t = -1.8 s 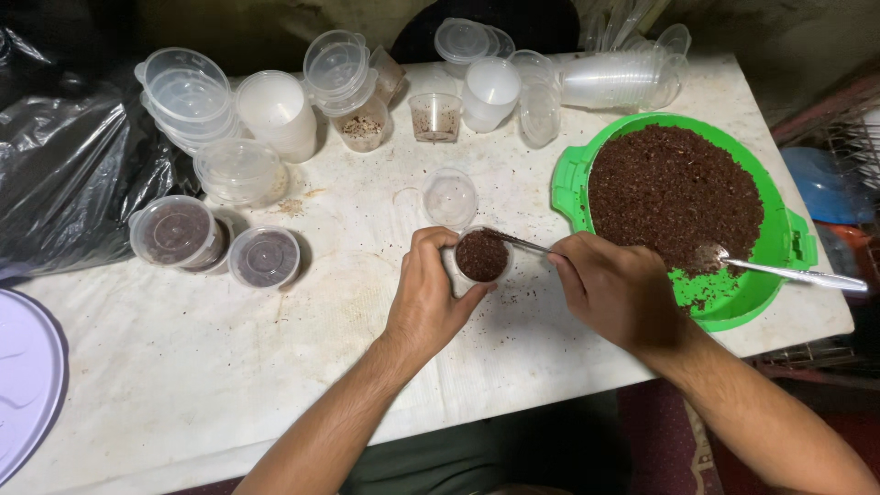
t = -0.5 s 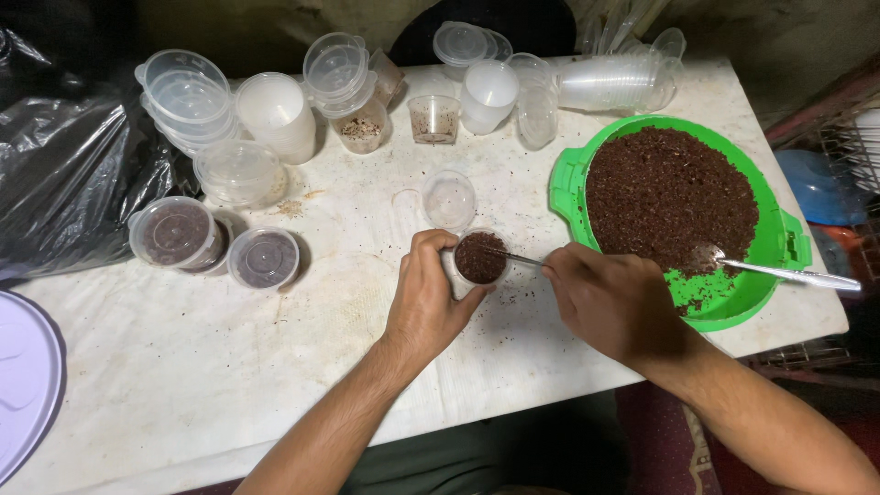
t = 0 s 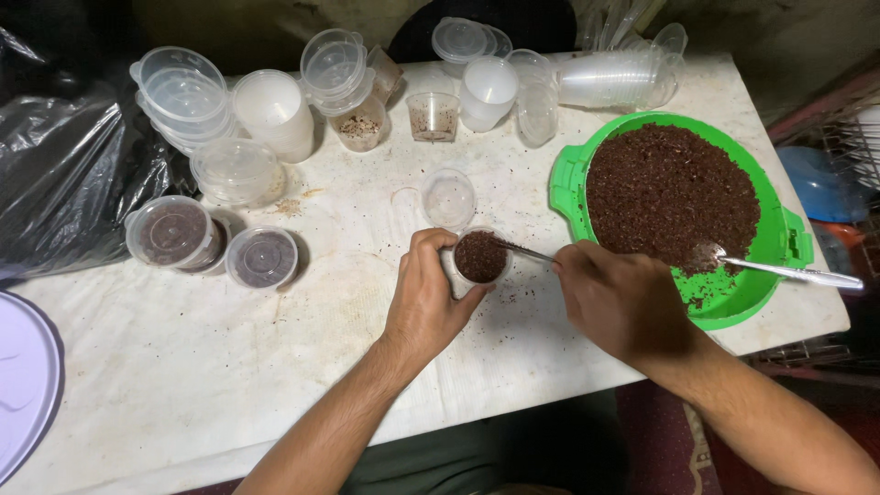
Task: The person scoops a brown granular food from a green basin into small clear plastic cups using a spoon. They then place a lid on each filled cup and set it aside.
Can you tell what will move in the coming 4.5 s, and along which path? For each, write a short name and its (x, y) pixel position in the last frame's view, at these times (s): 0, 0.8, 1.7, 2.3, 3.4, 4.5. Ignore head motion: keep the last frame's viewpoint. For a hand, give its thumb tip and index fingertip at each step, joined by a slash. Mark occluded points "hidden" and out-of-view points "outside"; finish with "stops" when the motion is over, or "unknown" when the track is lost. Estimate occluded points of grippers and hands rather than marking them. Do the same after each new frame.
metal tongs: (536, 256) (528, 250) (553, 246) (734, 281) (682, 270) (692, 264)
left hand: (479, 287)/(454, 241) (483, 286)/(456, 241) (490, 279)/(455, 241) (660, 259)/(670, 239) (641, 273)/(652, 265) (619, 197)/(651, 187)
right hand: (565, 264)/(578, 280) (552, 257)/(569, 277) (575, 254)/(570, 255) (759, 291)/(768, 313) (703, 271)/(700, 292) (724, 276)/(712, 283)

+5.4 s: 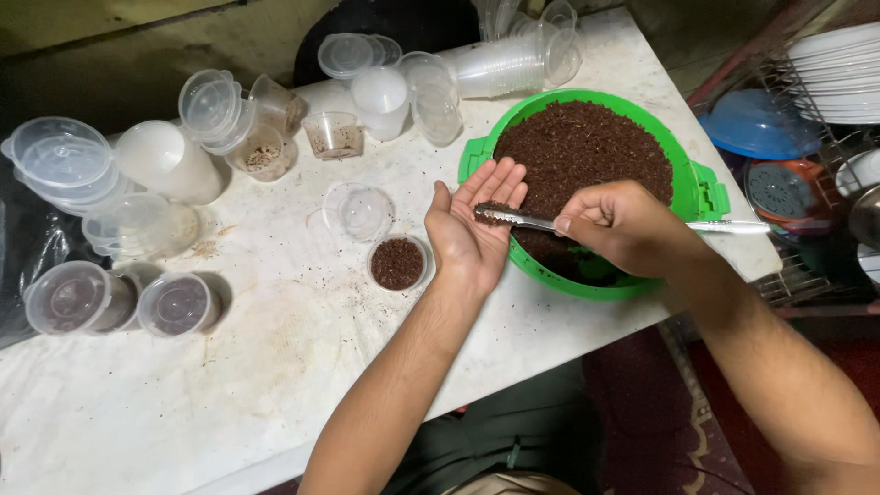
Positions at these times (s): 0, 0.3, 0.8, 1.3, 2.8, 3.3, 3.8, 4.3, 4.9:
metal tongs: (539, 223) (511, 234) (448, 257) (439, 263) (434, 251) (434, 263) (427, 262) (433, 264) (426, 243)
left hand: (438, 186)/(496, 162) (392, 195)/(454, 167) (314, 234)/(348, 189) (354, 243)/(350, 177) (396, 297)/(362, 259) stops
right hand: (568, 226)/(561, 234) (547, 241)/(541, 251) (473, 258)/(475, 266) (453, 268)/(457, 257) (454, 249)/(462, 253) (451, 256)/(467, 261) (439, 254)/(455, 262) (449, 259)/(464, 267) (443, 240)/(456, 245)

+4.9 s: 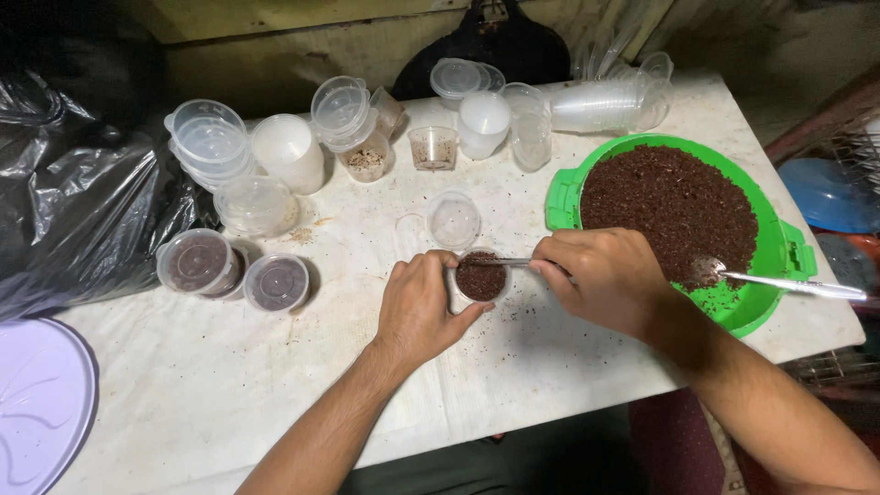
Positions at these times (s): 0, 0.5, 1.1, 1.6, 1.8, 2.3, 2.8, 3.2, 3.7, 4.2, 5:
metal tongs: (520, 261) (523, 263) (522, 268) (525, 256) (526, 256) (539, 262) (544, 274) (542, 276) (542, 265) (536, 256) (514, 258)
right hand: (538, 260)/(549, 267) (540, 260)/(547, 265) (539, 264)/(544, 274) (541, 254)/(548, 258) (543, 255)/(548, 258) (559, 262)/(565, 264) (562, 272)/(583, 283) (557, 270)/(584, 285) (559, 257)/(583, 265) (551, 251)/(573, 257) (530, 254)/(556, 262)

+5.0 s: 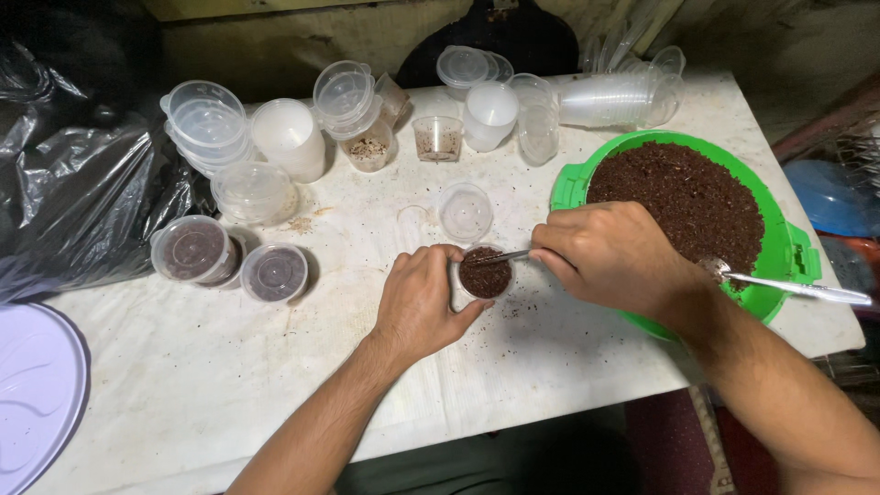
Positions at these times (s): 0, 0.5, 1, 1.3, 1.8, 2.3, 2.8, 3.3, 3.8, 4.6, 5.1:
metal tongs: (520, 254) (532, 246) (519, 254) (542, 250) (551, 263) (540, 291) (537, 292) (539, 291) (540, 288) (710, 309) (725, 312)
left hand: (477, 304)/(458, 259) (476, 303)/(458, 260) (475, 303)/(457, 261) (477, 303)/(458, 260) (476, 304)/(456, 260) (477, 303)/(457, 260) (476, 304)/(457, 262) (475, 303)/(456, 261) (475, 304)/(456, 261) (671, 326)/(674, 301) (701, 282)/(659, 309)
right hand: (536, 250)/(562, 259) (550, 244)/(564, 250) (533, 248)/(556, 257) (562, 250)/(574, 257) (571, 276)/(570, 273) (545, 308)/(550, 290) (541, 308)/(544, 291) (540, 304)/(543, 293) (542, 300)/(545, 290) (734, 328)/(742, 314) (760, 307)/(767, 317)

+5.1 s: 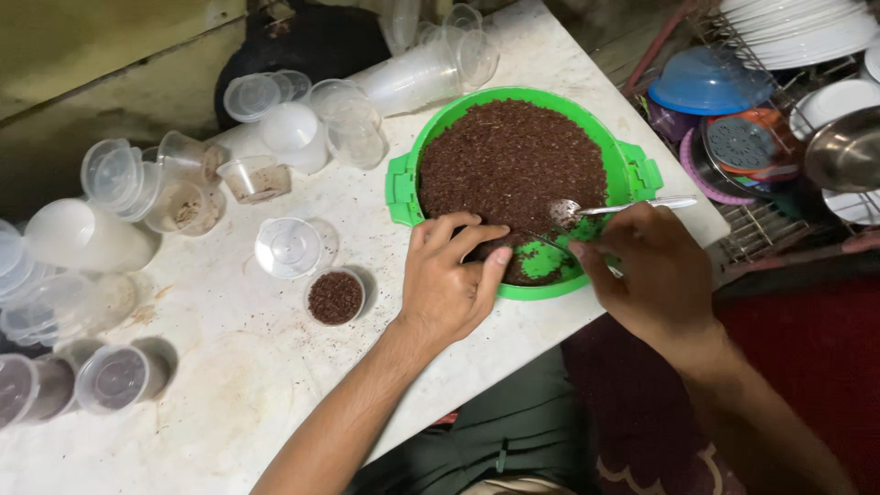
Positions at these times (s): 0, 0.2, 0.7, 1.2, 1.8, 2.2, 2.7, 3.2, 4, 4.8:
metal tongs: (575, 256) (545, 264) (575, 268) stops
round clear plastic lid: (289, 247) (289, 247) (289, 252) (310, 276) (322, 301) (326, 300) stops
left hand: (506, 251)/(490, 285) (381, 272)/(416, 288) (217, 305)/(211, 285) (259, 313)/(261, 282) (301, 321)/(291, 319) (301, 327)/(286, 307) (312, 333)/(291, 297) stops
right hand: (586, 247)/(601, 252) (507, 246)/(520, 292) (288, 208)/(285, 209) (332, 228)/(319, 248) (338, 311)/(316, 292) (351, 310)/(326, 280) (349, 313)/(328, 275) (352, 299)/(337, 270) (365, 287)/(351, 269) (348, 283)/(331, 276)

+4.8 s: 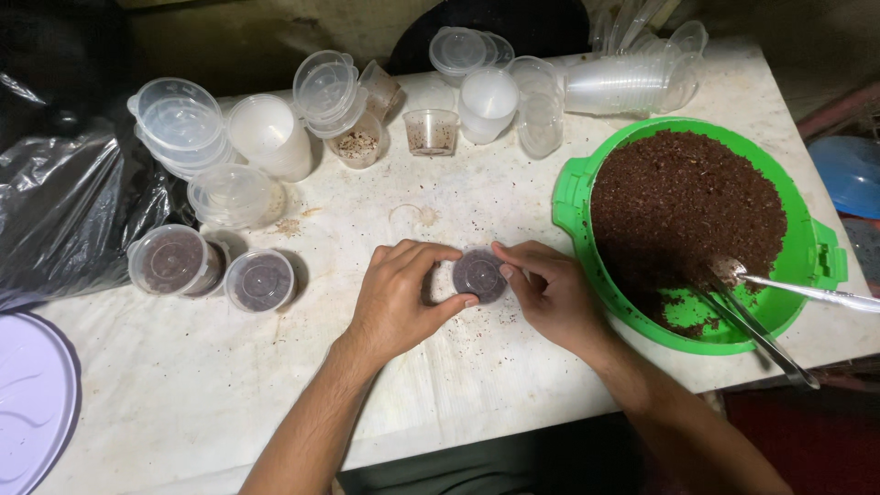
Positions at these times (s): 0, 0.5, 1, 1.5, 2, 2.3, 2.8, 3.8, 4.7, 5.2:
left hand: (467, 299)/(461, 257) (470, 299)/(460, 257) (465, 306)/(456, 248) (473, 307)/(461, 250) (472, 307)/(464, 251) (473, 309)/(463, 252) (468, 306)/(464, 253) (485, 316)/(465, 249) (480, 318)/(465, 250) (465, 313)/(455, 254)
right hand: (505, 264)/(489, 251) (512, 266)/(495, 247) (518, 285)/(501, 252) (509, 288)/(497, 252) (503, 287)/(497, 250) (500, 283)/(491, 248) (504, 273)/(492, 252) (498, 282)/(484, 252) (498, 263)/(491, 263) (487, 291)/(479, 248)

